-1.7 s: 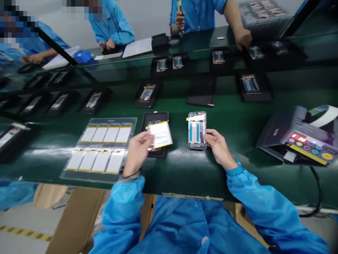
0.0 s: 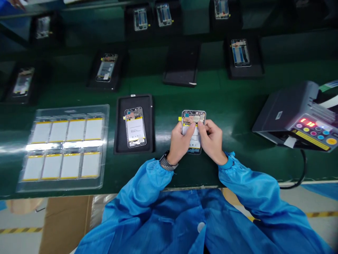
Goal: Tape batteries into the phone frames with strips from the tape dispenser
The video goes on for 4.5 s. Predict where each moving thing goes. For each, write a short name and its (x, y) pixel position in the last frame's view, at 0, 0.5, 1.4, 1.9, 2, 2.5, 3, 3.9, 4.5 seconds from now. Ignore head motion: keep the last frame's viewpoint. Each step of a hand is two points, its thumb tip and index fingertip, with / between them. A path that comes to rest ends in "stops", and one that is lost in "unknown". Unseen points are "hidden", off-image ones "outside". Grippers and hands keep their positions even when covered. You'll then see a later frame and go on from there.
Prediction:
phone frame: (193, 131) (193, 131) (192, 132) (194, 133) (193, 133) (187, 126) (191, 125) stops
white battery with yellow edges: (193, 136) (193, 136) (192, 136) (193, 138) (193, 137) (187, 129) (192, 127) stops
white tape strip: (290, 143) (290, 143) (290, 143) (290, 143) (290, 143) (290, 143) (289, 142) (197, 136) (197, 136)
left hand: (196, 123)/(194, 123) (195, 124)/(193, 124) (195, 124)/(193, 127) (196, 125)/(193, 127) (195, 124)/(194, 125) (188, 119)/(186, 118) (194, 127)/(191, 118) stops
right hand: (199, 123)/(197, 129) (196, 124)/(197, 130) (196, 125)/(196, 130) (196, 125)/(200, 134) (196, 125)/(196, 130) (313, 150)/(309, 155) (290, 141)/(289, 146) (198, 138)/(201, 142) (196, 139)/(200, 142)

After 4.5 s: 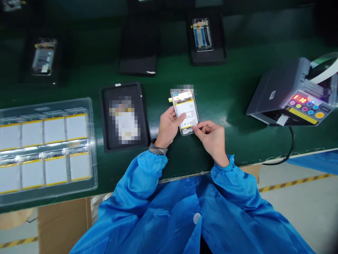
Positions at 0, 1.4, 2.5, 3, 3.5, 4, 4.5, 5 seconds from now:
phone frame: (185, 111) (157, 95) (84, 36) stops
phone frame: (202, 35) (202, 35) (202, 35) (182, 38) (204, 49) (185, 100) (188, 96) (184, 103)
white battery with yellow edges: (186, 114) (157, 97) (83, 39) stops
white battery with yellow edges: hidden (36, 179) (36, 179) (22, 202) outside (176, 108) (185, 101) (182, 107)
left hand: (189, 113)/(184, 105) (165, 108)/(160, 97) (37, 85)/(36, 88) (61, 168)/(52, 166) (33, 169)/(20, 184) (176, 105)/(169, 108) (175, 104)/(167, 107) (178, 105)/(175, 106)
right hand: (193, 126)/(197, 129) (157, 107)/(163, 106) unknown

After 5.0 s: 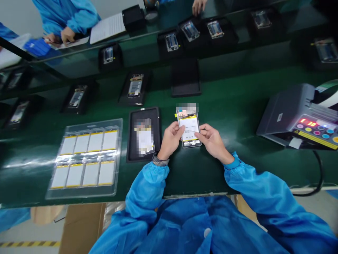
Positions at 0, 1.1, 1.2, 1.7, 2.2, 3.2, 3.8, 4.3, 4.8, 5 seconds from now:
phone frame: (189, 127) (191, 134) (192, 135) (192, 135) (193, 138) (194, 133) stops
white battery with yellow edges: (190, 128) (191, 138) (191, 139) (192, 140) (193, 142) (197, 134) stops
white tape strip: (295, 143) (295, 143) (295, 143) (295, 143) (295, 143) (295, 143) (294, 142) (206, 145) (203, 142) (203, 142)
left hand: (187, 126)/(185, 126) (191, 127)/(192, 132) (191, 128)/(192, 132) (194, 128)/(193, 134) (194, 130)/(192, 138) (196, 132)/(195, 128) stops
right hand: (195, 134)/(197, 132) (194, 127)/(196, 130) (193, 128)/(197, 131) (195, 129)/(198, 132) (195, 130)/(201, 135) (272, 138)/(270, 141) (298, 143)/(298, 147) (206, 145)/(210, 147) (203, 144)/(207, 147) (203, 145)/(207, 147)

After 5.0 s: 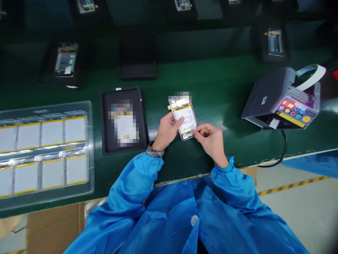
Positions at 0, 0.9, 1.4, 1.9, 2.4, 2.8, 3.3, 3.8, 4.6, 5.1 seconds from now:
phone frame: (184, 117) (184, 118) (182, 117) (183, 116) (182, 118) (187, 119) (103, 44) (90, 52) stops
white battery with yellow edges: (185, 120) (185, 120) (183, 119) (184, 119) (183, 119) (188, 121) (103, 48) (90, 55) stops
white battery with yellow edges: hidden (22, 181) (22, 181) (22, 181) (22, 181) (22, 181) hidden hidden outside outside
left hand: (188, 118)/(184, 112) (186, 118)/(184, 112) (185, 117)/(183, 111) (186, 117)/(184, 112) (185, 117)/(183, 112) (191, 120)/(187, 114) (111, 41)/(98, 39) (82, 59)/(78, 58) (35, 173)/(25, 173) unknown
right hand: (193, 130)/(196, 132) (188, 133)/(193, 127) (189, 132)/(192, 126) (188, 126)/(194, 126) (188, 131)/(191, 125) (186, 128)/(189, 127) (199, 120)/(196, 126) (203, 123)/(199, 123) unknown

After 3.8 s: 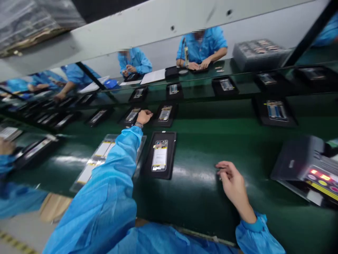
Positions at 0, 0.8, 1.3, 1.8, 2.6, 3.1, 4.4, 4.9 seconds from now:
phone frame: (276, 111) (276, 111) (276, 111) (276, 111) (276, 111) (276, 111) (276, 111) (243, 110)
white battery with yellow edges: hidden (91, 182) (103, 169) (123, 148) (208, 190) (211, 189) (193, 171) (183, 157)
left hand: (153, 115)/(151, 115) (104, 173)/(100, 172) unknown

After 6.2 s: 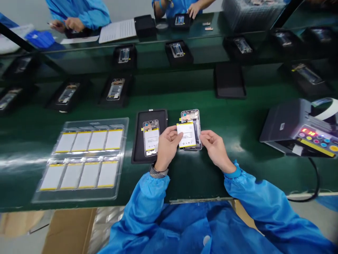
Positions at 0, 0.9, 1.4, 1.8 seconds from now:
phone frame: (191, 129) (201, 128) (201, 137) (206, 138)
white battery with yellow edges: (186, 135) (191, 137) (191, 145) (194, 146)
left hand: (185, 133)/(180, 127) (191, 135)/(187, 136) (194, 132)/(192, 138) (198, 135)/(195, 139)

